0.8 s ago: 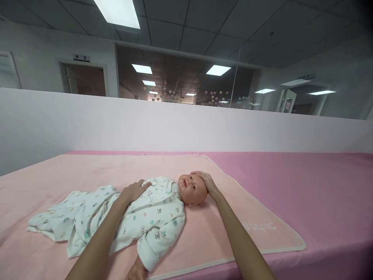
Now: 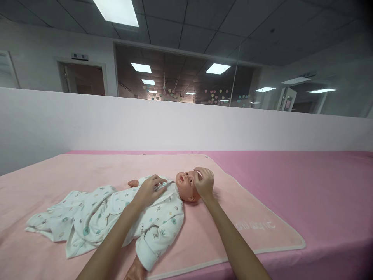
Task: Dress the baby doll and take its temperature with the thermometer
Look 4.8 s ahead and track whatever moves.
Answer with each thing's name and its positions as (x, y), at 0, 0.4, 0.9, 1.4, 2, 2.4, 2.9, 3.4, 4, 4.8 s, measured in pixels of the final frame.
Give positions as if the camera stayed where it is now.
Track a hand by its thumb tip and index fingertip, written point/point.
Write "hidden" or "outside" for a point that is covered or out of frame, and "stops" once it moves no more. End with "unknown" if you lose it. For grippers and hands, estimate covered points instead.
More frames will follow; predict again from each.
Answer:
glass thermometer with blue end: hidden hidden hidden (169, 172) (164, 173) (157, 174) (148, 176) (146, 177) (212, 221) (210, 222)
left hand: (166, 187)/(168, 182) (156, 175)/(158, 177) (156, 174)/(159, 178) (159, 178)/(163, 182) (147, 174)/(151, 172) (139, 173)/(141, 174) (129, 178)/(128, 177) (130, 180)/(127, 173) (140, 177)/(141, 172) (147, 191)/(151, 192)
right hand: (197, 173)/(193, 172) (163, 195)/(159, 197) (168, 183)/(162, 186) (184, 166)/(181, 173) (180, 167)/(176, 172) (176, 170)/(171, 173) (167, 173)/(163, 171) (165, 175)/(162, 172) (225, 235)/(219, 227) (94, 252)/(102, 245)

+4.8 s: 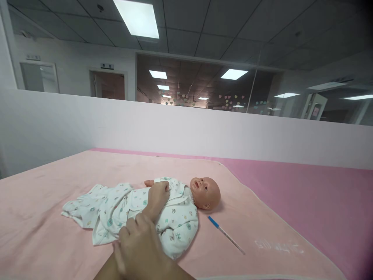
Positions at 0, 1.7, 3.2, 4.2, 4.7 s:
left hand: (162, 193)/(166, 194) (163, 193)/(168, 195) (184, 192)/(186, 195) (183, 194)/(185, 181) (180, 194)/(185, 181)

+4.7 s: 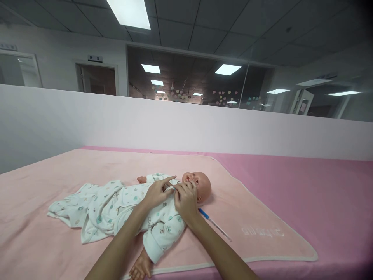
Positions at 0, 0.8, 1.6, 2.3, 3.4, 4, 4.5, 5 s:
white patterned baby onesie: (131, 208) (130, 208) (130, 208) (129, 216) (129, 218) (129, 218) (129, 219) (129, 223)
left hand: (172, 190)/(177, 177) (170, 189)/(175, 184) (170, 188)/(174, 190) (160, 194)/(160, 194) (159, 196)/(160, 198) (156, 194)/(159, 195) (152, 200)/(157, 193) (140, 202)/(143, 198)
right hand: (179, 190)/(172, 188) (177, 189)/(174, 191) (176, 196)/(172, 197) (161, 194)/(160, 193) (162, 193)/(161, 194) (162, 193)/(161, 194) (160, 194)/(157, 192) (150, 196)/(152, 196)

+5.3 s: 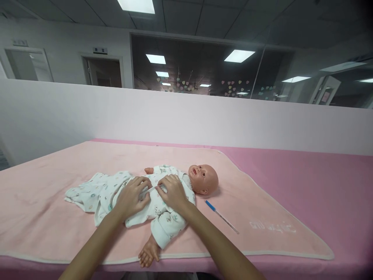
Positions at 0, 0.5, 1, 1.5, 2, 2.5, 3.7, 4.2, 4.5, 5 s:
glass thermometer with blue end: (221, 216) (221, 216) (221, 216) (221, 216) (221, 216) (221, 216) (163, 171) (190, 187) (210, 199) (222, 210)
white patterned baby onesie: (139, 214) (136, 212) (136, 210) (136, 209) (136, 205) stops
left hand: (148, 192)/(152, 190) (147, 191)/(151, 191) (148, 190)/(151, 191) (149, 187)/(151, 189) (151, 191)/(153, 184) (161, 165)/(170, 164) (151, 166)/(150, 169) (151, 161)/(156, 161) (170, 175)/(171, 167) (184, 182)/(181, 180)
right hand: (157, 187)/(159, 187) (158, 186)/(159, 187) (159, 186)/(159, 187) (160, 185)/(160, 187) (185, 196)/(184, 183) (232, 223)/(229, 222) (176, 167)/(173, 169) (195, 143)/(210, 151) (209, 174)/(212, 189) (229, 212)/(219, 210)

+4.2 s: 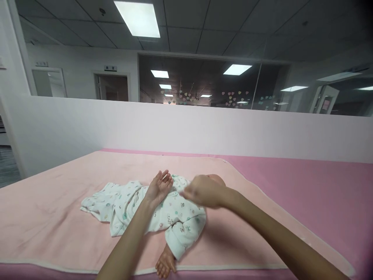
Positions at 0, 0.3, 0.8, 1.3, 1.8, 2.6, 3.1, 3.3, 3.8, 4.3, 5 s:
glass thermometer with blue end: (202, 197) (222, 209) (233, 222) (238, 229) stops
white patterned baby onesie: (153, 215) (153, 215) (153, 215) (155, 207) (153, 206) (153, 207) (153, 207) (153, 207) (153, 207) (153, 207) (154, 215)
left hand: (162, 171)/(166, 171) (180, 185)/(180, 177) (193, 193)/(190, 191) (189, 191)/(191, 191) (184, 192)/(186, 194) (186, 189)/(191, 189) (187, 191)/(192, 190) (187, 192)/(192, 191) (187, 192)/(190, 192) (188, 190)/(189, 190) (176, 193)/(178, 194)
right hand: (207, 156)/(220, 162) (220, 184)/(223, 199) (239, 224)/(229, 222) (193, 180)/(185, 174) (192, 183)/(184, 179) (194, 184)/(188, 183) (196, 183)/(191, 182) (196, 184)/(190, 182) (196, 183)/(190, 183) (195, 184)/(190, 183) (179, 192)/(177, 193)

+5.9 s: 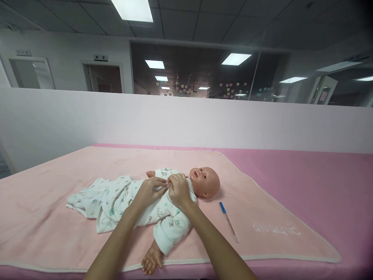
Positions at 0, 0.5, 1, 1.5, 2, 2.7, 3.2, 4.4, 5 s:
white patterned baby onesie: (141, 213) (142, 216) (143, 210) (145, 213) (145, 215) (141, 205) (141, 203) (136, 205) (136, 205)
left hand: (167, 187)/(170, 187) (166, 187)/(168, 187) (147, 186)/(152, 189) (148, 194)/(153, 193) (151, 196)/(154, 194) (149, 169)/(152, 172) (182, 186)/(183, 179) (160, 163)/(157, 158) (167, 174)/(161, 179)
right hand: (172, 185)/(168, 186) (172, 184)/(168, 186) (173, 183)/(170, 185) (173, 183)/(170, 185) (172, 182)/(170, 185) (213, 206)/(213, 203) (238, 230)/(235, 231) (182, 177)/(179, 178) (206, 167)/(203, 169)

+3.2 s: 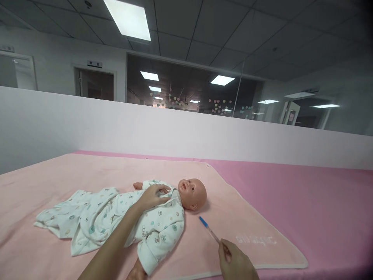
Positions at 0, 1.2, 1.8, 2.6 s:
left hand: (170, 198)/(171, 191) (149, 174)/(146, 169) (155, 185)/(148, 191) (154, 187)/(151, 189)
right hand: (223, 243)/(220, 243) (170, 188)/(167, 190) (194, 178)/(191, 181) (196, 180)/(192, 174)

